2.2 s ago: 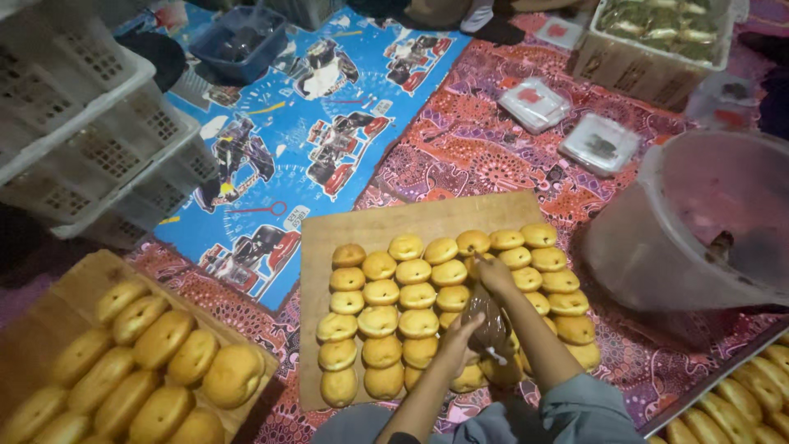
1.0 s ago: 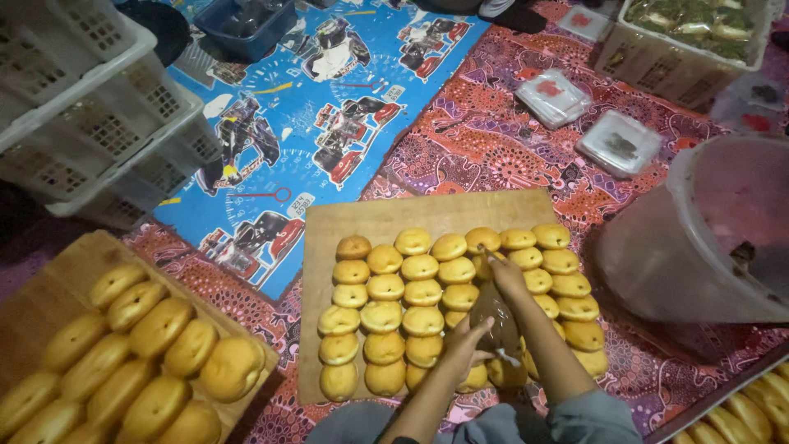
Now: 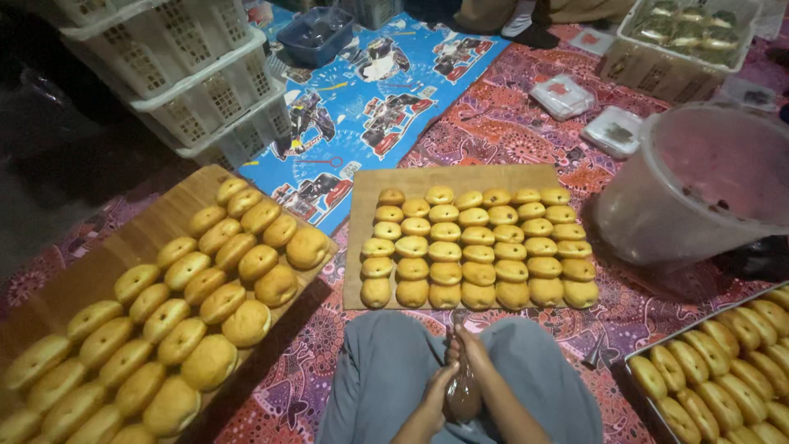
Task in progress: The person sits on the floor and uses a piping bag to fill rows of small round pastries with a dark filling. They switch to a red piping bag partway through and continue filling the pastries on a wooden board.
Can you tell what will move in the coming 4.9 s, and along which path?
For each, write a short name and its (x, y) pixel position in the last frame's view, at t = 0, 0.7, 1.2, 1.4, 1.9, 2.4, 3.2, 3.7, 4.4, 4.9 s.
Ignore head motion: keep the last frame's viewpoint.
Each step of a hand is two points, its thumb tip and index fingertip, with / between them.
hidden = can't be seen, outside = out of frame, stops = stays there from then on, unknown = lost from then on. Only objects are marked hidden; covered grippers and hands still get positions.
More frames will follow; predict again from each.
piping bag with dark brown filling: (462, 390) (454, 369) (453, 367) (454, 367) (454, 369) (457, 370) (468, 363) (465, 350) stops
left hand: (455, 363)/(464, 364) (448, 358)/(445, 347) (447, 356)/(449, 347) (446, 355)/(451, 348) (448, 358)/(449, 351) (451, 359)/(454, 350) (467, 366)/(463, 346) (461, 349)/(461, 336) stops
right hand: (455, 321)/(452, 332) (443, 303)/(440, 315) (441, 303)/(438, 317) (441, 303)/(439, 314) (442, 304)/(441, 318) (439, 308)/(434, 315) (457, 321)/(463, 310) (454, 300)/(456, 302) stops

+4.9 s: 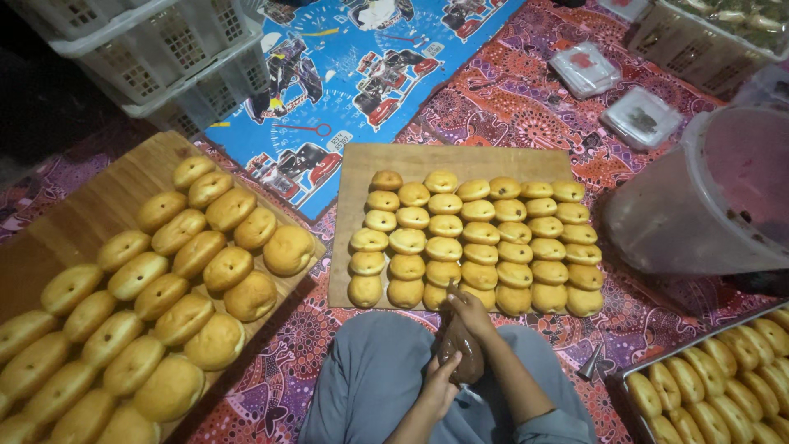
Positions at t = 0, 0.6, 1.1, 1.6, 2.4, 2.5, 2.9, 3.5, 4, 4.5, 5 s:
piping bag with dark brown filling: (461, 350) (465, 345) (466, 343) (464, 344) (465, 350) (465, 350) (466, 347) (473, 321) (473, 316) (472, 316) (468, 312)
left hand: (457, 353)/(456, 339) (458, 349)/(461, 336) (460, 346)/(464, 336) (457, 347)/(459, 337) (462, 353)/(462, 338) (463, 354)/(462, 339) (464, 353)/(462, 335) (470, 331)/(473, 314) (469, 327)/(471, 310) (468, 323)/(469, 309) (466, 321)/(469, 308)
right hand: (449, 295)/(446, 296) (449, 289)/(444, 295) (455, 289)/(449, 293) (455, 290)/(451, 291) (457, 294)/(455, 290) (458, 293)/(456, 286) (461, 291)/(457, 291) (461, 267)/(456, 264) (459, 264)/(453, 265) (455, 260)/(453, 259) (450, 255)/(453, 262)

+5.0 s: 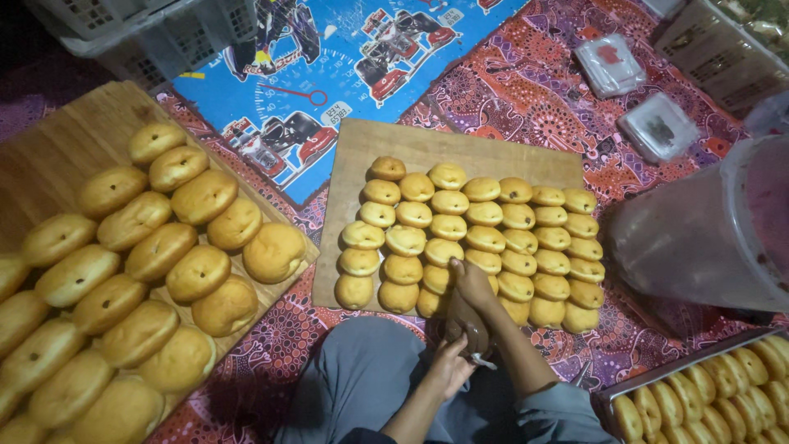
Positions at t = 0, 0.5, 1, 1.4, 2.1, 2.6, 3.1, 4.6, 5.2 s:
piping bag with dark brown filling: (466, 323) (462, 320) (461, 319) (472, 341) (478, 328) (480, 298) (479, 295) stops
left hand: (464, 335)/(467, 319) (462, 334)/(467, 319) (462, 334)/(467, 319) (471, 360)/(468, 333) (483, 363)/(472, 306) (481, 320)/(470, 279) (479, 314)/(468, 274) (479, 309)/(466, 268) (479, 314)/(472, 272)
right hand: (453, 260)/(454, 266) (454, 257)/(455, 272) (452, 258)/(455, 272) (459, 307)/(472, 272) (474, 282)/(471, 260) (467, 254)/(460, 248) (463, 250)/(460, 241) (469, 248)/(462, 241) (472, 247)/(469, 254)

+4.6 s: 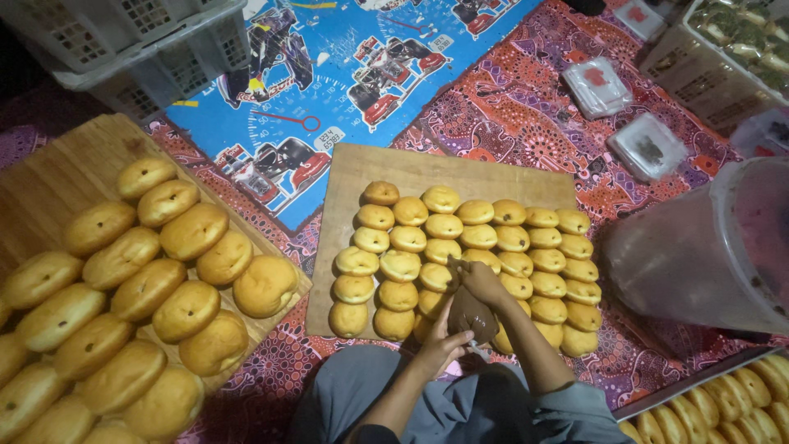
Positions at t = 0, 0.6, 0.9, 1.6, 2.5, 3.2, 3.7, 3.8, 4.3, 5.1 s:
piping bag with dark brown filling: (471, 316) (475, 317) (479, 310) (473, 289) (471, 288) (475, 324) (468, 381) (473, 383) (495, 390) (489, 264)
left hand: (471, 335)/(458, 292) (472, 340)/(464, 296) (478, 334)/(466, 293) (470, 311)/(455, 271) (466, 309)/(453, 274) (468, 339)/(465, 318) (464, 394)/(451, 391) (469, 405)/(456, 402) (495, 426)/(488, 395) (388, 329)/(405, 307)
right hand: (461, 271)/(454, 264) (464, 271)/(461, 277) (467, 257)/(467, 264) (459, 236)/(460, 241) (458, 234)/(459, 241) (464, 284)/(467, 255) (466, 360)/(481, 323) (471, 367)/(487, 326) (505, 358)/(496, 319) (468, 241)/(471, 221)

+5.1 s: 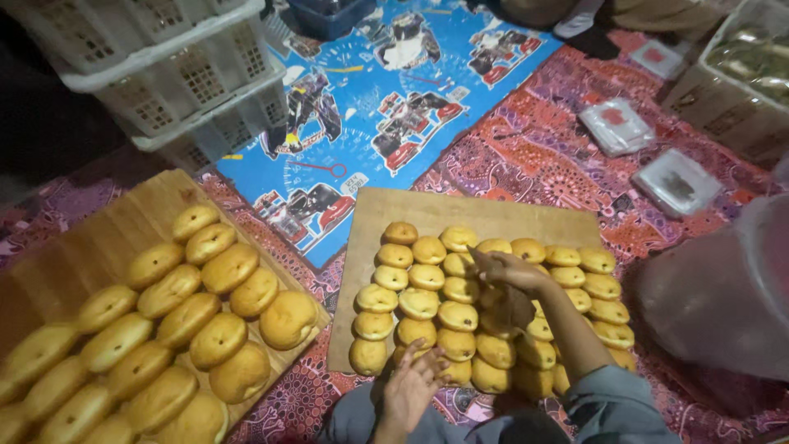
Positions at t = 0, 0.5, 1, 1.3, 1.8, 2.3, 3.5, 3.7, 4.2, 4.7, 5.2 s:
piping bag with dark brown filling: (508, 300) (507, 293) (497, 293) (497, 295) (499, 292) (500, 293) (441, 427) outside outside (391, 432) (393, 434)
left hand: (404, 362)/(423, 341) (408, 363)/(426, 343) (412, 362)/(432, 344) (412, 359)/(433, 344) (416, 358)/(436, 345) (415, 357)/(437, 344) (402, 391)/(410, 374) outside/(418, 432) outside/(400, 419) (387, 438)/(389, 422) (384, 438)/(394, 422)
right hand: (485, 277)/(489, 257) (480, 273)/(482, 261) (473, 265)/(484, 267) (470, 266)/(484, 268) (471, 266)/(476, 259) (474, 264)/(482, 263) (451, 363)/(436, 373) (389, 394)/(389, 404) (371, 391)/(371, 397) (366, 365)/(362, 377) (366, 368)/(367, 362)

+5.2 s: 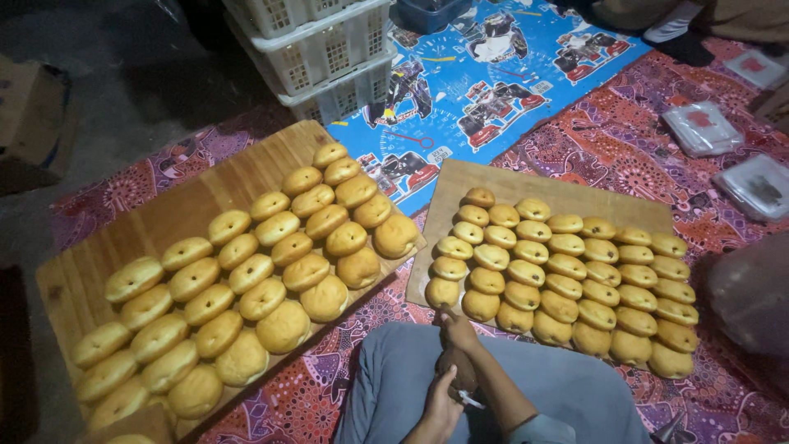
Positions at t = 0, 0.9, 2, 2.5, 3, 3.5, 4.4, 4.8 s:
piping bag with dark brown filling: (457, 368) (476, 351) (467, 340) (472, 330) (479, 309) (472, 307) (474, 318) (482, 310)
left hand: (451, 366)/(458, 358) (465, 355)/(468, 339) (457, 335)/(467, 332) (463, 335)/(463, 318) (469, 314)/(474, 308) (460, 312)/(468, 310) (477, 328)/(467, 299) (482, 331)/(481, 306)
right hand: (438, 309)/(437, 308) (461, 293)/(456, 305) (452, 281)/(454, 285) (462, 277)/(460, 283) (458, 253)/(456, 252) (456, 260)/(462, 257) (465, 293)/(472, 278) (476, 274)/(479, 263)

